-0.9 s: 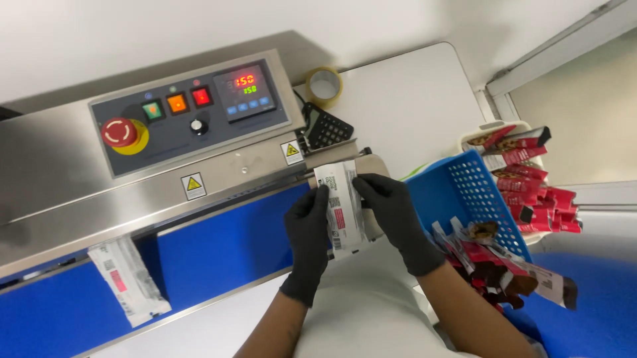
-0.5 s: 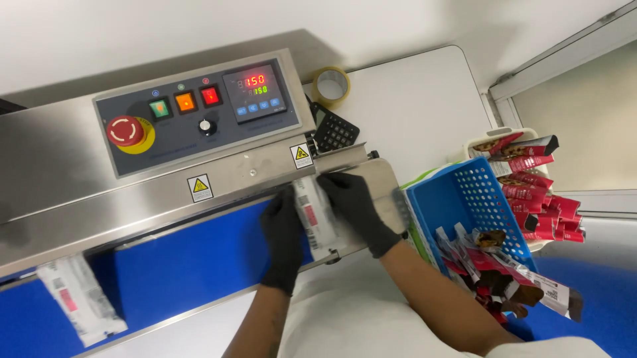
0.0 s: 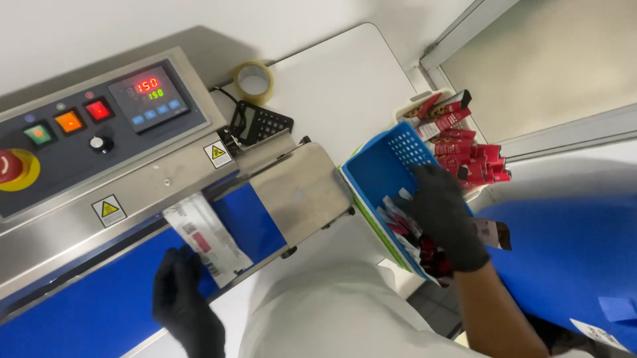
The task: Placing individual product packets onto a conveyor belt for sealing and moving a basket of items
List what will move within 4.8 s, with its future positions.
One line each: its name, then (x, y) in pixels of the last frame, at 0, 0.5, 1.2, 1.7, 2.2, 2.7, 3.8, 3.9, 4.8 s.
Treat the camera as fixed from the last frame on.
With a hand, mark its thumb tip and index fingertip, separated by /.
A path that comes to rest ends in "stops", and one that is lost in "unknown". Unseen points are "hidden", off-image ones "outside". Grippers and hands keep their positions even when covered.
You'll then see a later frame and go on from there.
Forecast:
white and red product packet: hidden (365, 273) (274, 225) (265, 229) (257, 211) (245, 200) (160, 293) stops
white and red product packet: hidden hidden hidden hidden hidden hidden (511, 238) (452, 261) (245, 194)
left hand: (181, 263)/(174, 254) (361, 239)/(355, 210) (312, 200)/(292, 182) (282, 192)/(275, 190) (289, 184)/(281, 187) (240, 179)/(241, 182) (392, 249)/(371, 181) (389, 242)/(388, 204) (280, 180)/(275, 184)
right hand: (391, 200)/(409, 175) (377, 234)/(368, 226) (294, 241)/(289, 228) (291, 223)/(283, 220) (288, 184)/(290, 171) (251, 170)/(257, 167) (450, 221)/(434, 209) (423, 236)/(401, 226) (288, 181)/(287, 173)

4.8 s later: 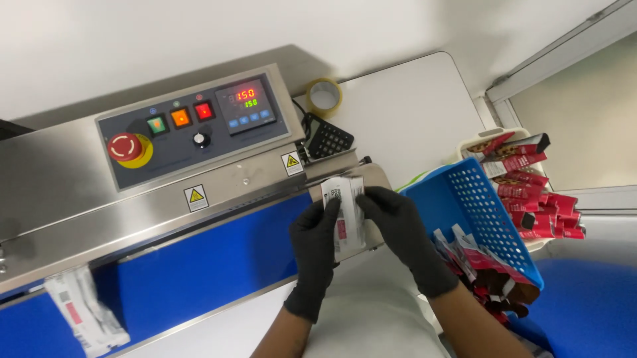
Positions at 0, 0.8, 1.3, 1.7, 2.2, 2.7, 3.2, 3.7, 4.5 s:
white and red product packet: (344, 214) (121, 299) (121, 299) (121, 299) (121, 299) (121, 299) hidden hidden hidden
white and red product packet: hidden hidden (503, 266) (566, 320) (340, 213) (310, 242) stops
white and red product packet: hidden hidden hidden hidden hidden hidden (476, 254) (374, 222) (311, 217)
left hand: (348, 197)/(341, 200) (234, 238)/(228, 228) (321, 244)/(324, 228) (429, 256)/(430, 237) (327, 188)/(326, 191) (259, 205)/(259, 203) (325, 252)/(326, 231) (377, 215)/(369, 210) (289, 191)/(285, 193)
right hand: (354, 199)/(353, 190) (354, 202)/(351, 193) (476, 254)/(477, 253) (438, 262)/(441, 240) (341, 182)/(344, 182) (326, 190)/(326, 188) (485, 256)/(480, 254) (389, 226)/(395, 210) (314, 190)/(316, 186)

